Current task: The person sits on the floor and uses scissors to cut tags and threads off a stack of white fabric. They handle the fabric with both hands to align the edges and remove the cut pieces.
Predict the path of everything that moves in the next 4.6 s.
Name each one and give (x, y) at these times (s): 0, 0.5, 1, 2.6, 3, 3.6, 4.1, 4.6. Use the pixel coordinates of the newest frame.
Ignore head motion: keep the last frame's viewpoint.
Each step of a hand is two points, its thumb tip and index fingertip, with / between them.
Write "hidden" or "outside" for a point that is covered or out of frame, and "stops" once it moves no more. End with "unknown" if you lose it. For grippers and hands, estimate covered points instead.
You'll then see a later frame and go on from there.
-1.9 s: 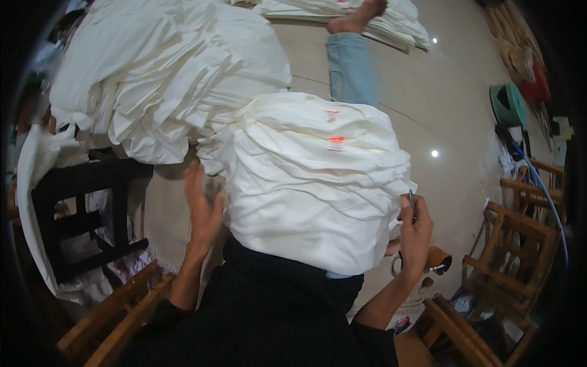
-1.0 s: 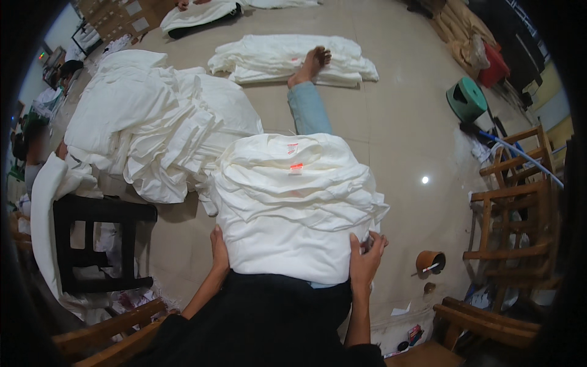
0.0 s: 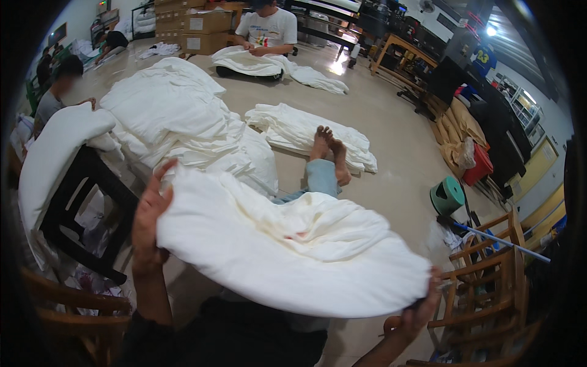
stack of white T-shirts: (289, 248) (331, 227) (304, 252) (308, 260) (307, 259) (303, 259) (302, 258) (299, 255)
scissors with wrapped handles: hidden hidden hidden (358, 251) (346, 255) (350, 246) (348, 247) (344, 245)
left hand: (168, 189)/(170, 161) (229, 129)/(236, 121) (208, 244)/(204, 230) (346, 212)/(344, 209) (346, 206)/(342, 205) (340, 207)/(342, 205) (341, 205)/(341, 202) (315, 170)/(313, 177)
right hand: (434, 279)/(430, 268) (472, 242)/(466, 241) (394, 308)/(394, 311) (365, 214)/(359, 225) (348, 219)/(343, 229) (343, 214)/(338, 225) stops

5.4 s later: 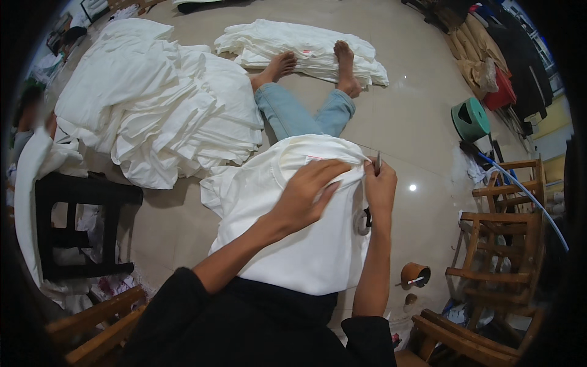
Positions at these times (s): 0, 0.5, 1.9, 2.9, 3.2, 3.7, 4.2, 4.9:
stack of white T-shirts: (293, 220) (295, 218) (291, 215) (309, 217) (308, 218) stops
scissors with wrapped handles: (371, 197) (367, 209) stops
left hand: (327, 183)/(338, 163) (322, 183)/(338, 167) (347, 173)/(350, 164) (337, 179)/(344, 175) (341, 178)/(348, 172) (345, 173)/(351, 169) (346, 172)/(349, 171) (334, 176)/(352, 172)
right hand: (366, 158)/(368, 165) (371, 172)/(365, 179) (361, 177)/(353, 175) (360, 176)/(351, 181) (359, 174)/(352, 182) (359, 175)/(349, 179) stops

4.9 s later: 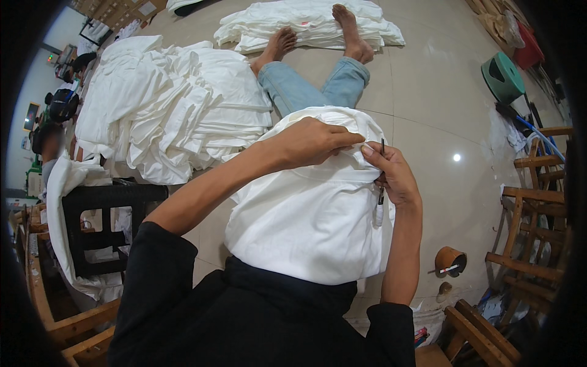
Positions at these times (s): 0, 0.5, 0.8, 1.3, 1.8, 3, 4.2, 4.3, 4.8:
stack of white T-shirts: (308, 202) (308, 202) (305, 204) (301, 203) (298, 202) (292, 202) (299, 203) (300, 203) (306, 203)
scissors with wrapped handles: (381, 185) (391, 195) (388, 194) (384, 192) (396, 195) (329, 204) (302, 216) (301, 214) (297, 210)
left hand: (337, 150)/(358, 143) (339, 145)/(350, 133) (340, 144)/(352, 130) (345, 146)/(355, 134) (226, 137)/(242, 135) (255, 162)/(264, 140) (257, 164)/(267, 159) (256, 164)/(267, 158) (276, 168)/(274, 156)
right hand: (365, 148)/(357, 151) (392, 140)/(383, 153) (371, 157)/(372, 163) (362, 150)/(363, 160) (378, 144)/(380, 156) (304, 154)/(308, 147) (274, 167)/(281, 177) (271, 168)/(278, 178) (275, 154)/(281, 169)

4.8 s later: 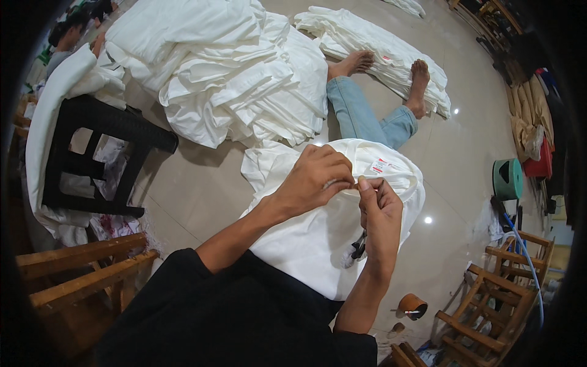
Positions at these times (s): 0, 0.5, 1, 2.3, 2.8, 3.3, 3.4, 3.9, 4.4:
scissors with wrapped handles: (362, 234) (340, 239) (345, 241) (385, 291) (407, 255) (428, 286) (411, 293) (372, 247) (376, 246)
left hand: (347, 187)/(352, 177) (339, 173)/(338, 174) (312, 160)/(311, 159) (243, 171)/(241, 159) (340, 182)/(336, 171) (305, 183)/(321, 166) (292, 229)/(314, 203) (399, 175)/(402, 166) (400, 155)/(391, 153)
right hand: (365, 180)/(359, 193) (342, 188)/(333, 203) (345, 192)/(334, 203) (440, 293)/(424, 290) (417, 215)/(418, 211) (412, 250)/(416, 250) (397, 272)/(401, 272) (395, 216)/(384, 212) (390, 213)/(380, 219)

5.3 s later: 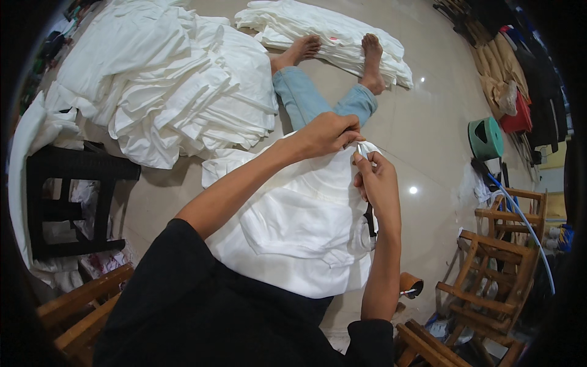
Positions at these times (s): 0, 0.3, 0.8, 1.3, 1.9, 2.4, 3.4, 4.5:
scissors with wrapped handles: (367, 197) (368, 198) (366, 196) (366, 195) (372, 198) (365, 196) (370, 210) (381, 179)
left hand: (360, 137)/(352, 135) (360, 137)/(353, 135) (359, 137)/(352, 133) (357, 136)/(351, 132) (351, 126)/(345, 122) (356, 129)/(348, 123) (317, 91)/(321, 95) (356, 152)/(358, 138)
right hand: (359, 155)/(357, 166) (360, 155)/(356, 165) (356, 151)/(353, 164) (356, 151)/(352, 165) (357, 157)/(361, 169) (350, 152)/(351, 165) (367, 159)/(362, 174) (378, 145)/(378, 153)

